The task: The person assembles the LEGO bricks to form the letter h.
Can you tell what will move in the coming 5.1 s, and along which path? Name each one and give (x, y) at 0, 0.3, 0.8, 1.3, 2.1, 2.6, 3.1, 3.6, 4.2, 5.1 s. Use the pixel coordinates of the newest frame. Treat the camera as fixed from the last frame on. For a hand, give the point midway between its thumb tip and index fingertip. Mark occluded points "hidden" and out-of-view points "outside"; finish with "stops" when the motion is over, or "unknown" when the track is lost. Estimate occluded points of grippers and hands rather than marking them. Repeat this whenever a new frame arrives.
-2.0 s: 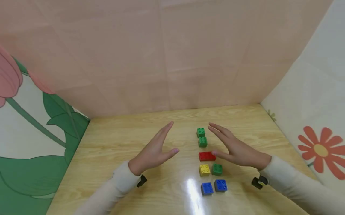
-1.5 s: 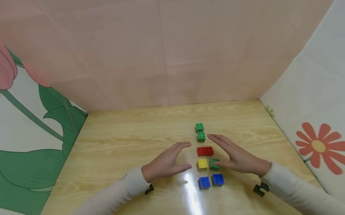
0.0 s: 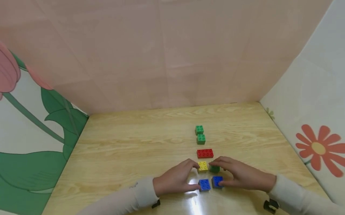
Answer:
blue square brick: (217, 182) (217, 182) (217, 182) (217, 182) (217, 182) (217, 182) (218, 183) (217, 181) (216, 175) (209, 179)
left hand: (207, 178) (208, 178) (209, 181) (210, 184) (210, 187) (210, 187) (210, 185) stops
right hand: (220, 175) (222, 176) (224, 181) (226, 184) (226, 184) (226, 184) (225, 184) (225, 182) (223, 178) (217, 181)

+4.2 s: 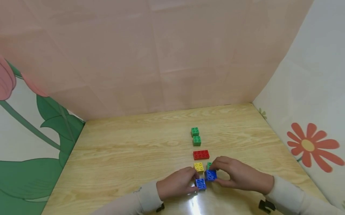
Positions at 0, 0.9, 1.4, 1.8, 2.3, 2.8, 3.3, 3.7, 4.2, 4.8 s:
blue square brick: (211, 176) (205, 179) stops
right hand: (218, 178) (212, 181) (211, 182) stops

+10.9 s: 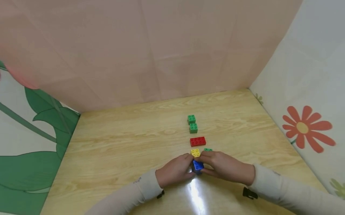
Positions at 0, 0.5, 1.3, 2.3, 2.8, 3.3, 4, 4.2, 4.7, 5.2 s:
blue square brick: (197, 170) (197, 171) (197, 171) (198, 171) (197, 169) (190, 166) (179, 156) (175, 153) (172, 151) (171, 151)
blue square brick: (198, 165) (198, 166) (198, 165) (199, 166) (198, 164) (190, 161) (178, 151) (174, 147) (171, 145) (170, 145)
left hand: (202, 168) (202, 167) (198, 164) (205, 169) (203, 167) (196, 164) (184, 153) (179, 150) (176, 149) (176, 148)
right hand: (204, 167) (205, 168) (207, 158) (212, 157) (213, 156) stops

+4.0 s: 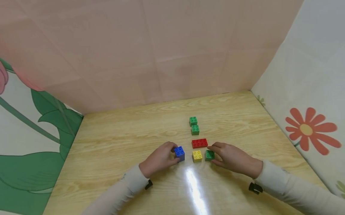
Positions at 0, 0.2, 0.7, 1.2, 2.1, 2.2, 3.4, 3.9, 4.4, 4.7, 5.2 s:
blue square brick: (180, 158) (176, 154) (173, 153) stops
blue square brick: (179, 152) (175, 149) (172, 147) stops
green square brick: (210, 155) (210, 155) (210, 155) (209, 155) (210, 154) (211, 154) (211, 151) (210, 151) (202, 152) (200, 153) (197, 153)
left hand: (185, 155) (181, 152) (177, 151) (177, 150) (191, 146) (193, 146) (203, 155) (203, 155) (202, 157) stops
right hand: (217, 157) (217, 157) (217, 157) (216, 157) (216, 155) (216, 155) (216, 151) (215, 151) (210, 152) (209, 152) (207, 153)

